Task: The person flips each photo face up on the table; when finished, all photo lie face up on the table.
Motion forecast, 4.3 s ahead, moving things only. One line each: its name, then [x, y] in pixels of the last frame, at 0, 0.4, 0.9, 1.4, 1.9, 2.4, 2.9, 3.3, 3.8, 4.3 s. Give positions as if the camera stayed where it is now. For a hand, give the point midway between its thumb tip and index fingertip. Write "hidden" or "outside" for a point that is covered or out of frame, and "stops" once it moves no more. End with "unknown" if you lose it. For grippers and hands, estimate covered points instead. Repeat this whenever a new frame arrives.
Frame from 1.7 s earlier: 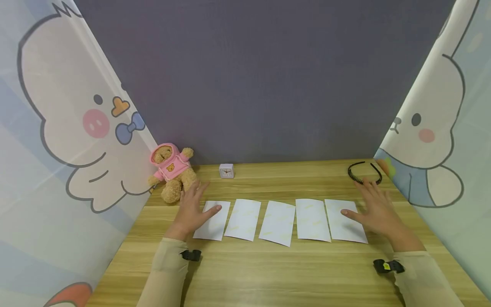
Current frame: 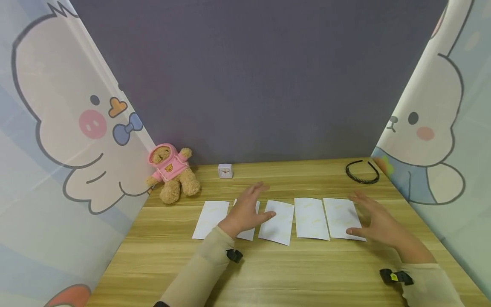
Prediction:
left hand: [272, 203] [286, 206] [301, 214] [314, 220] [324, 226] [331, 233] [333, 235] [334, 237] [335, 239] [336, 235]
right hand: [352, 218] [352, 222] [353, 227] [353, 230] [354, 231] stops

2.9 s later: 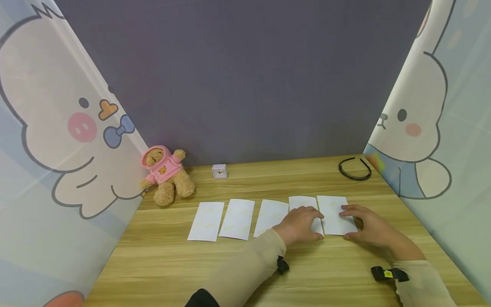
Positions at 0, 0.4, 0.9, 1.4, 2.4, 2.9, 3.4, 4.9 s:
pink sunset silhouette photo with white back: [337, 215] [337, 214] [336, 213] [336, 211] [338, 210] [339, 207] [341, 205] [342, 203]
left hand: [327, 232] [328, 234] [329, 236] [330, 232] [330, 221] [331, 218] stops
right hand: [346, 231] [346, 232] [345, 232] [348, 231] [350, 225] [359, 218] [360, 215] [363, 207]

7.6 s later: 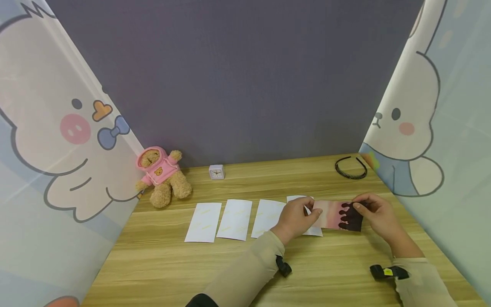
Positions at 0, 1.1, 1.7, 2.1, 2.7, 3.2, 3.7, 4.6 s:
pink sunset silhouette photo with white back: [338, 215] [337, 213] [336, 209] [336, 206] [334, 203] [335, 201] [338, 196] [335, 194]
left hand: [321, 215] [322, 210] [321, 207] [321, 212] [319, 206] [321, 206] [323, 209] [323, 205]

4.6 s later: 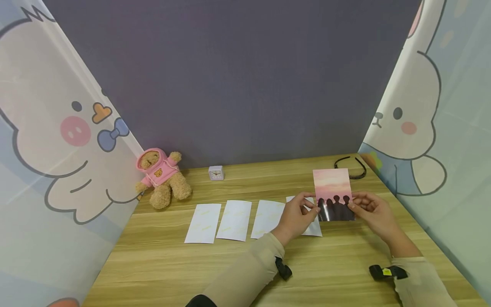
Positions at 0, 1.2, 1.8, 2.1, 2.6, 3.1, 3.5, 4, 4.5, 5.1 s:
pink sunset silhouette photo with white back: [334, 194] [339, 208] [340, 214] stops
left hand: [322, 205] [328, 219] [329, 226] [331, 230] [331, 234] [333, 234] [333, 232] [326, 229] [315, 226] [303, 230]
right hand: [355, 205] [354, 209] [355, 218] [355, 220] [356, 221] [357, 222] [357, 220] [355, 216] [347, 213] [329, 217]

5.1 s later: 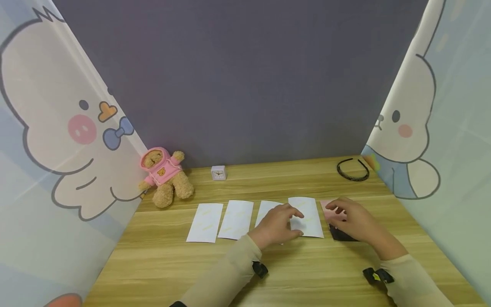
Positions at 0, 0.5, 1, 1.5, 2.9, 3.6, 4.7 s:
left hand: [305, 230] [298, 231] [296, 232] [297, 235] [298, 240] [299, 240] [298, 230]
right hand: [331, 218] [309, 223] [314, 225] [316, 231] [316, 235] [317, 237] [318, 231]

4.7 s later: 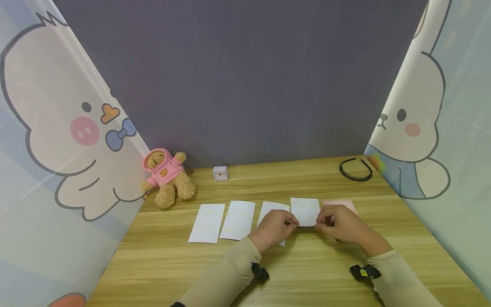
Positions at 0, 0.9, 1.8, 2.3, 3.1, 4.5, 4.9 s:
dark food photo with white back: [305, 212] [305, 207] [308, 203] [308, 205] stops
left hand: [300, 231] [297, 217] [296, 212] stops
right hand: [319, 231] [322, 218] [325, 207] stops

